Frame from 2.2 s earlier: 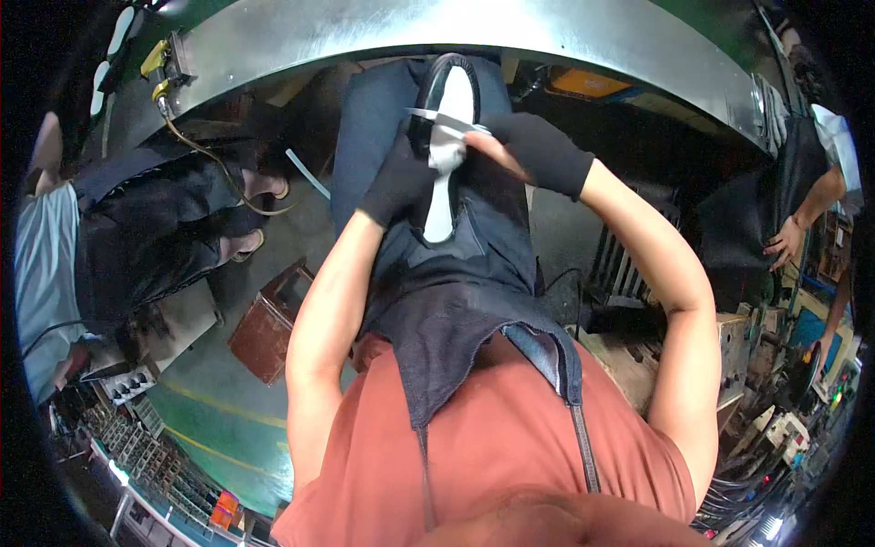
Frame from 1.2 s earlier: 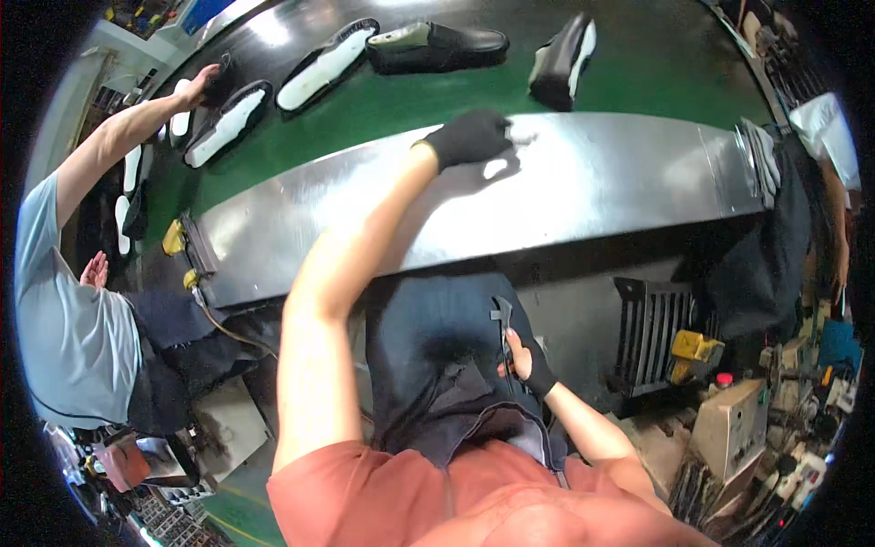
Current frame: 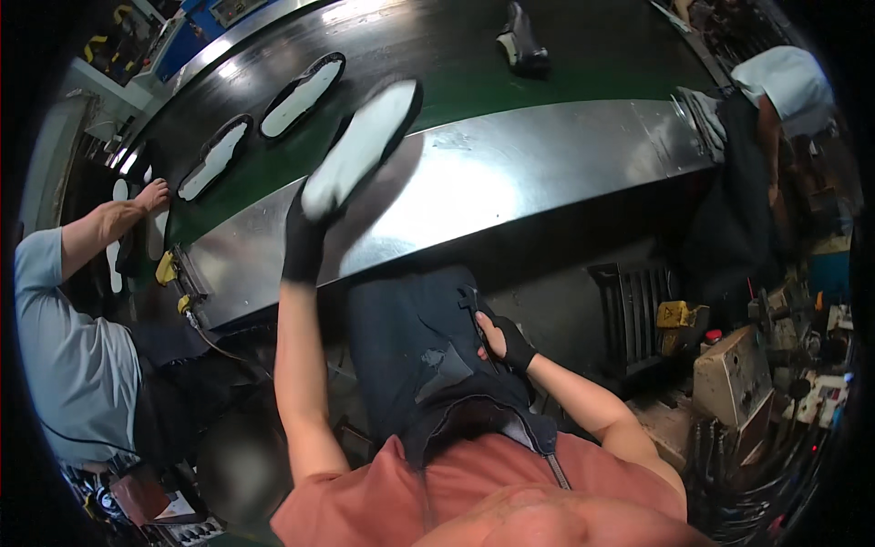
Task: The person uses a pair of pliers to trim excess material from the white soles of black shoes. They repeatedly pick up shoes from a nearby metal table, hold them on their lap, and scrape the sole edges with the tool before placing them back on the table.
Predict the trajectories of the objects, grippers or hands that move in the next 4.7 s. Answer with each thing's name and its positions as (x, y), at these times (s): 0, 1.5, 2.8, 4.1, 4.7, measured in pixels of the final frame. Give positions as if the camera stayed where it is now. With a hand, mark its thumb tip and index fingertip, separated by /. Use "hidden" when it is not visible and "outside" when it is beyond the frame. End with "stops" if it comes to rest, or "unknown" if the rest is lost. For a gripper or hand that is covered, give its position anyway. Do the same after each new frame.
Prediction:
metal pliers: (477, 317) (414, 369) (447, 328) (434, 366) (455, 364)
black shoe with white sole: (361, 148) (395, 371) (423, 352) (436, 335) (432, 342)
left hand: (327, 204)/(319, 191) (389, 347)/(393, 319) (416, 359)/(400, 339) (445, 367)/(427, 355) (454, 389)/(424, 364)
right hand: (478, 312)/(475, 342) (423, 387)/(423, 384) (442, 324)/(453, 334) (459, 385)/(474, 384) (463, 372)/(476, 371)

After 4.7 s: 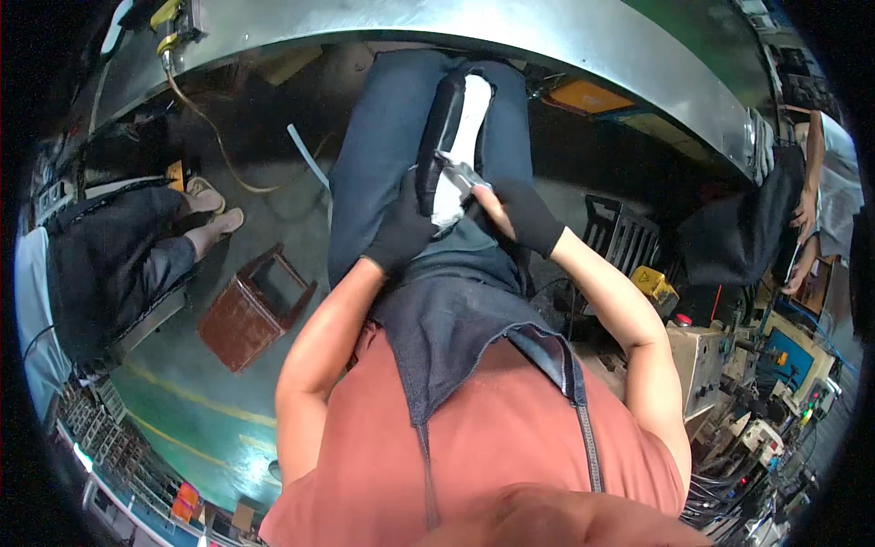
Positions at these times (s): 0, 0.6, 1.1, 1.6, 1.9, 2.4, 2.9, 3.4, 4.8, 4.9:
metal pliers: (472, 185) (523, 178) (497, 168) (489, 169) (501, 154) (541, 163) (545, 163) (526, 142) (486, 153) (487, 151)
black shoe with white sole: (457, 148) (461, 151) (469, 139) (457, 139) (479, 146) (466, 140) (473, 152) (475, 148) outside outside
left hand: (456, 214)/(431, 171) (447, 180)/(439, 163) (457, 156)/(426, 126) (447, 146)/(433, 103) (486, 186)/(447, 117) (479, 124)/(450, 101) (482, 114)/(466, 110) (493, 168)/(475, 106) outside outside
right hand: (482, 194)/(487, 206) (534, 198)/(528, 218) (512, 185)/(528, 192) (498, 184)/(513, 191) (517, 174)/(534, 179) (545, 178)/(569, 184) (553, 182)/(557, 205) (525, 161)/(526, 174) (496, 152)/(470, 177) (497, 151)/(471, 175)

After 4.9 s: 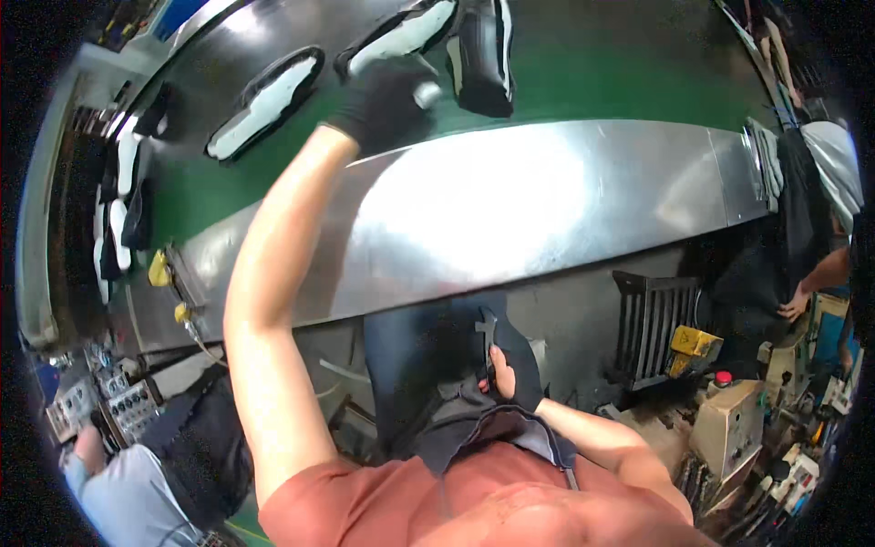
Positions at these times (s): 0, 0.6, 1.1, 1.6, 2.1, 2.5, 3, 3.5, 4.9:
metal pliers: (488, 342) (489, 344) (523, 399) (468, 412) (458, 404) (462, 388) (466, 369) (471, 349) (500, 402)
black shoe with white sole: (396, 37) (370, 99) (425, 432) (444, 425) (437, 435) (450, 454) (468, 439) (440, 387) (461, 367)
left hand: (436, 101)/(437, 54) (348, 147)/(342, 123) (393, 390)/(400, 369) (393, 367)/(445, 365) (412, 391)/(446, 376) (471, 502)/(416, 445) (430, 426)/(432, 394) (426, 371)/(412, 343) (467, 390)/(448, 376)
right hand: (496, 344)/(482, 365) (496, 343)/(486, 337) (530, 417)/(510, 428) (473, 420)/(461, 426) (463, 420)/(469, 422) (485, 473)/(487, 464) (506, 463)/(504, 447) (471, 337)/(475, 361) (508, 416)/(523, 420)

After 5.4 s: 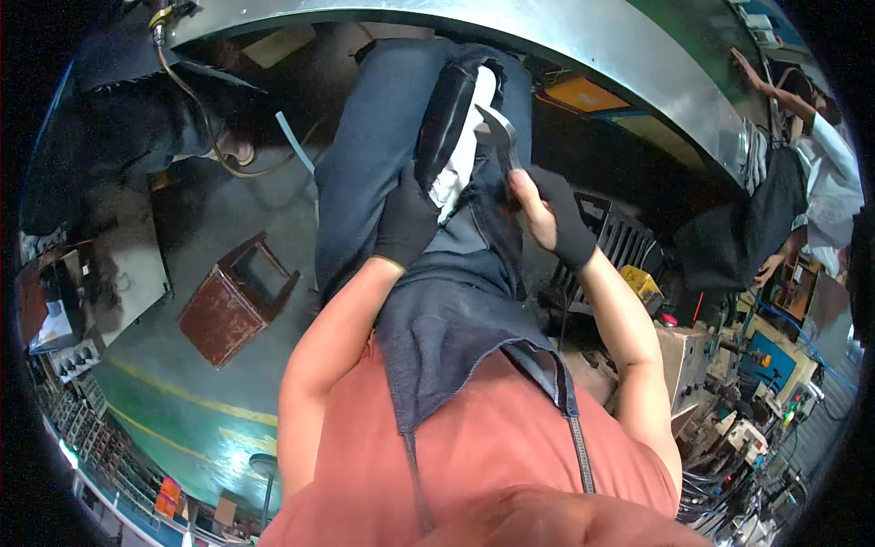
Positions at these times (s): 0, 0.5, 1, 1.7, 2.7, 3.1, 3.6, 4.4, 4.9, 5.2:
metal pliers: (505, 148) (551, 168) (505, 164) (462, 186) (517, 132) (515, 113) (466, 167) (510, 163) (505, 158) (501, 157)
black shoe with white sole: (458, 134) (395, 145) (504, 129) (466, 103) (487, 121) (479, 128) (489, 130) outside outside outside
left hand: (452, 184)/(425, 161) (396, 152)/(384, 92) (487, 191)/(458, 129) (457, 131)/(428, 87) (497, 105)/(470, 89) (494, 134)/(470, 92) (492, 184)/(482, 124) outside outside outside
right hand: (509, 177)/(509, 191) (555, 178)/(541, 206) (527, 183)/(537, 193) (477, 209)/(510, 197) (527, 154)/(536, 159) (536, 138)/(545, 141) (504, 182)/(516, 171) (517, 156)/(494, 194) (515, 151)/(488, 186) (512, 151)/(488, 183)

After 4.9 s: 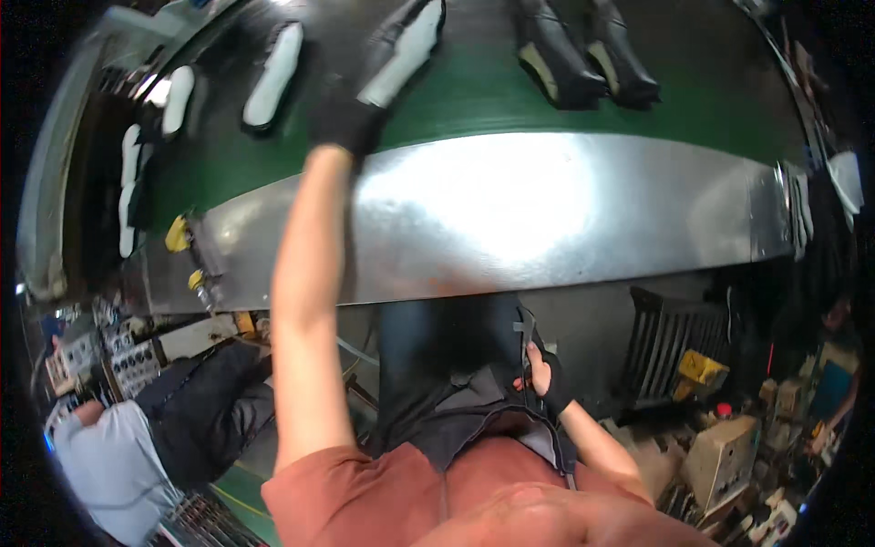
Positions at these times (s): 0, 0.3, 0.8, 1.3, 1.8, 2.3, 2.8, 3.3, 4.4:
metal pliers: (526, 345) (523, 343) (535, 377) (450, 364) hidden hidden hidden (497, 348) (500, 379)
black shoe with white sole: (402, 52) (316, 138) (374, 516) (412, 492) (442, 532) (457, 475) (462, 487) (456, 452) (464, 424)
left hand: (393, 80)/(366, 47) (367, 94)/(365, 92) (419, 410)/(405, 388) (404, 325)/(442, 313) (490, 463)/(443, 400) (490, 513)/(431, 471) (446, 432)/(449, 389) (439, 362)/(438, 337) (447, 388)/(458, 376)
right hand: (532, 342)/(516, 370) (530, 340)/(518, 364) (541, 388)/(522, 392) (468, 378)/(453, 359) (465, 435)/(456, 411) (511, 477)/(515, 463) (502, 479)/(501, 456) (498, 340)/(489, 352) (507, 395)/(520, 395)

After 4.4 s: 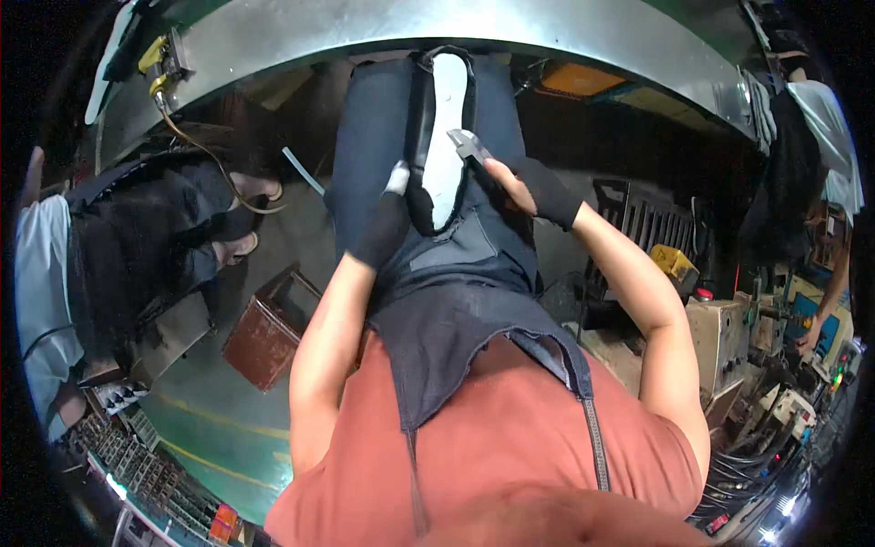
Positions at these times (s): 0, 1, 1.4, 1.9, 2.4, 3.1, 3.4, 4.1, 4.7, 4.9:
metal pliers: (476, 153) (473, 143) (526, 169) (485, 146) (406, 222) (494, 115) (454, 159) (501, 103) (498, 172) (488, 125)
black shoe with white sole: (442, 139) (428, 142) (432, 148) (463, 121) (422, 112) (462, 114) (463, 104) (463, 124) outside hidden
left hand: (411, 173)/(423, 167) (446, 208)/(415, 161) (442, 144)/(418, 119) (463, 171)/(427, 129) (424, 130)/(396, 98) (461, 91)/(457, 92) (468, 101)/(446, 77) (472, 142)/(445, 84) outside outside
right hand: (486, 164)/(497, 187) (484, 160)/(495, 173) (537, 178)/(526, 209) (503, 159)/(527, 151) (449, 201)/(466, 175) (508, 135)/(521, 142) (492, 171)/(513, 152) (515, 123)/(528, 145) (506, 169)/(479, 202) (499, 123)/(480, 155)

